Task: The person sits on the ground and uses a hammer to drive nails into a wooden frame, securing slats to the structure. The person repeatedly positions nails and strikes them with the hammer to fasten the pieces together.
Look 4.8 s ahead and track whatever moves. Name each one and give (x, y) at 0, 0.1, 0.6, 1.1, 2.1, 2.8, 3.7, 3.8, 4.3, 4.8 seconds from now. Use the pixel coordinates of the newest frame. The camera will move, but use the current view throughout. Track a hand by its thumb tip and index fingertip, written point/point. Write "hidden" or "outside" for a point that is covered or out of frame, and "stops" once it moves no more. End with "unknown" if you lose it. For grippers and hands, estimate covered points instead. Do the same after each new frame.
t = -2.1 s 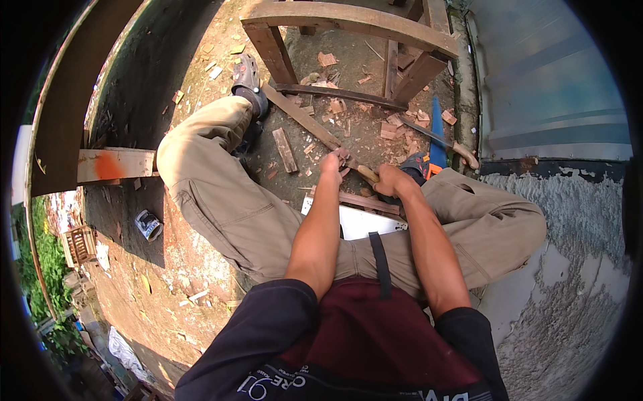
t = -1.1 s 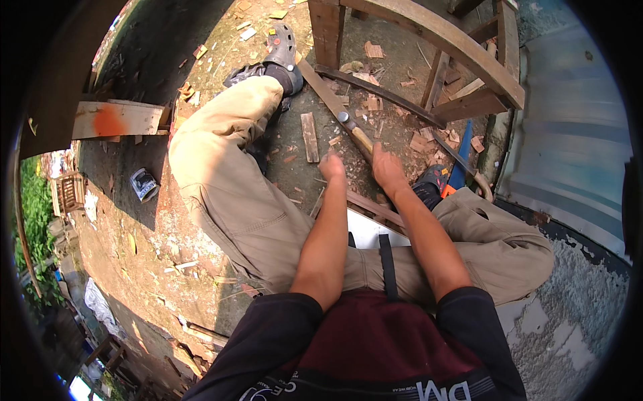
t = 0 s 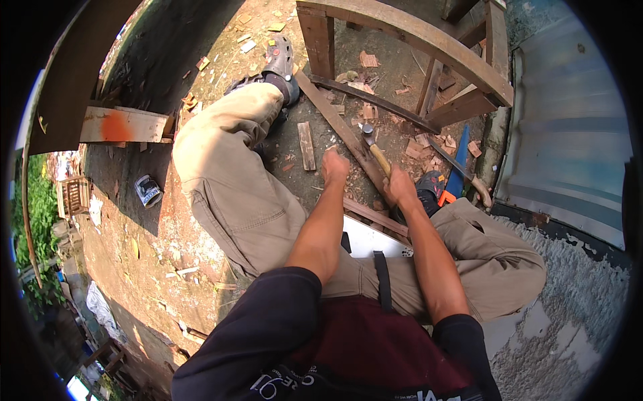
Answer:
claw hammer with wooden handle: (378, 154) (379, 154) (380, 174) (385, 164) (400, 157) (392, 159) (486, 85) (483, 75) (465, 52) (467, 49)
metal nail: (332, 147) hidden hidden hidden (438, 36) (436, 34) (436, 36) (435, 38) stops
left hand: (338, 154)/(334, 153) (328, 150)/(325, 148) (322, 141)/(320, 140) (304, 115)/(302, 117) (435, 34)/(437, 29) (431, 31)/(428, 25) (427, 36)/(425, 29) stops
right hand: (385, 179)/(392, 170) (386, 181)/(394, 174) (374, 201)/(379, 204) (373, 188)/(377, 194) (381, 176)/(382, 182) (375, 176)/(375, 184) (469, 101)/(465, 108) (468, 90)/(460, 98) (458, 67)/(455, 83) (461, 64)/(458, 80)

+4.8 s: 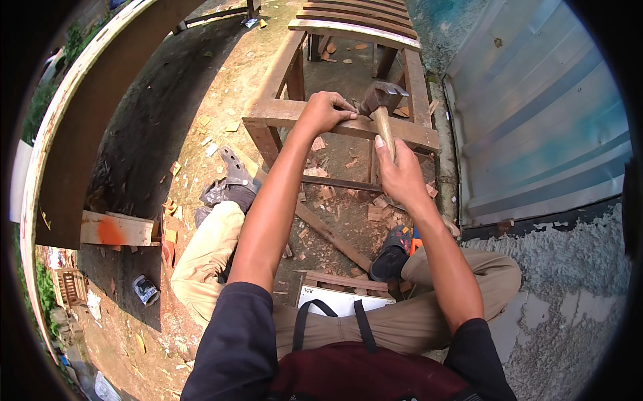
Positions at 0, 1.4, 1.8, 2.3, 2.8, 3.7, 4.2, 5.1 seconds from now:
claw hammer with wooden handle: (383, 120) (392, 117) (395, 112) (390, 119) (403, 110) (395, 109) (388, 112) (382, 122)
left hand: (354, 116)/(352, 108) (348, 110)/(349, 104) (352, 127)/(350, 109) (350, 129)/(349, 109) (349, 129)/(347, 108) (356, 130)/(349, 103) stops
right hand: (379, 138)/(384, 150) (387, 136)/(389, 151) (391, 133)/(391, 143) (386, 138)/(391, 150) (388, 136)/(389, 146) (391, 130)/(387, 150) (386, 128)/(391, 149) (383, 136)/(389, 152)

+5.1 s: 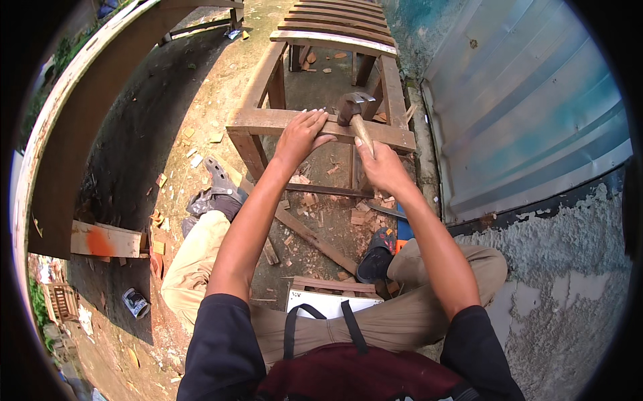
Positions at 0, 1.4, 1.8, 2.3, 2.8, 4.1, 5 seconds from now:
claw hammer with wooden handle: (359, 125) (352, 121) (360, 110) (367, 114) (354, 117) (370, 113) (350, 120)
right hand: (359, 138)/(367, 154) (351, 139)/(361, 155) (358, 125)/(366, 144) (362, 133)/(368, 150) (353, 134)/(359, 151) (366, 129)/(370, 148) (348, 132)/(357, 147)

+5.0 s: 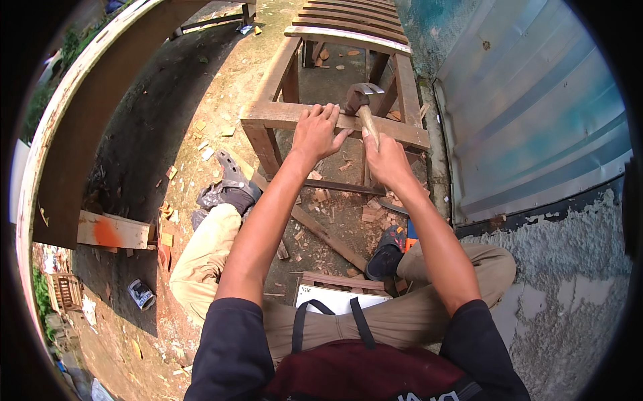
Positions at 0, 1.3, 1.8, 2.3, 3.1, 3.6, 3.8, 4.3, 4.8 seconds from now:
claw hammer with wooden handle: (366, 116) (391, 92) (369, 108) (370, 104) (367, 105) (434, 145) (464, 177) (451, 203) (445, 203)
metal nail: (347, 114) (353, 112) (348, 111) (352, 114) (349, 111) (355, 113) (353, 102) (404, 135) (406, 139)
left hand: (348, 130)/(335, 104) (351, 129)/(335, 101) (350, 130)/(336, 102) (351, 131)/(337, 103) (351, 134)/(336, 103) (342, 113)/(339, 106) (341, 106)/(339, 101) (408, 145)/(409, 136) (408, 145)/(406, 135)
right hand: (364, 128)/(372, 144) (384, 108)/(385, 128) (369, 125)/(374, 144) (366, 120)/(371, 136) (365, 123)/(373, 141) (433, 158)/(422, 181) (463, 188)/(446, 208) (453, 207)/(436, 224) (447, 207)/(431, 225)

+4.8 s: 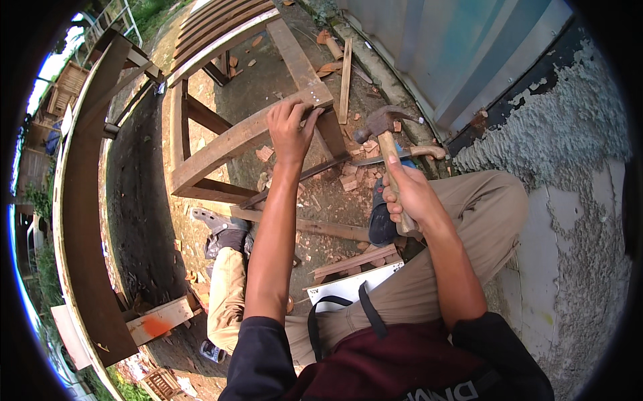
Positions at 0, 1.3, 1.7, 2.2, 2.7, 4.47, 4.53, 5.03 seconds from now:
claw hammer with wooden handle: (389, 150) (382, 156) (380, 157) (378, 159) (376, 160) (307, 45) (306, 55) (316, 48)
metal nail: (311, 107) (305, 76) (307, 77) (307, 76) (291, 83) (305, 81) stops
left hand: (319, 111)/(308, 104) (314, 80)/(307, 80) (316, 79)/(307, 80) (316, 79)/(309, 79) (289, 77)/(290, 76) (312, 87)/(311, 82) stops
right hand: (392, 154)/(387, 183) (384, 160)/(381, 189) (382, 161)/(379, 190) (379, 164)/(378, 191) (378, 166)/(378, 192) (311, 65)/(341, 91) (314, 70)/(344, 97) (322, 69)/(355, 94)

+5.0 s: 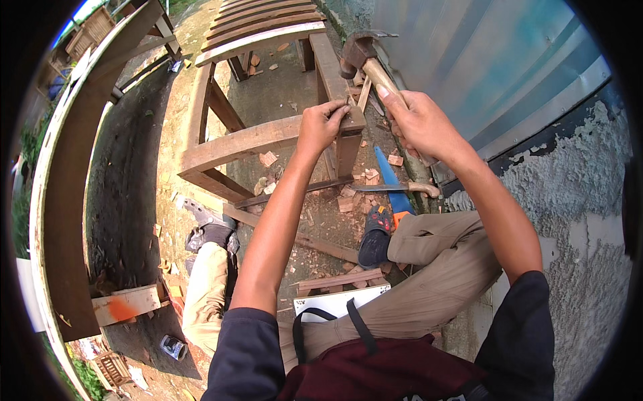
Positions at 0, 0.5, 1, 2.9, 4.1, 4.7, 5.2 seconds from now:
claw hammer with wooden handle: (378, 76) (372, 91) (394, 40) outside (402, 86) (375, 135) (420, 5)
left hand: (348, 109)/(346, 104) (346, 110)/(343, 104) (314, 99)/(296, 111) (314, 103)/(298, 116) (317, 103)/(298, 114) (318, 102)/(301, 115) (329, 111)/(323, 113)
right hand: (380, 97)/(396, 125) (379, 106)/(399, 132) (396, 66)/(404, 101) (423, 28)/(412, 55) (422, 103)/(408, 127) (388, 138)/(397, 166) (434, 25)/(421, 64)

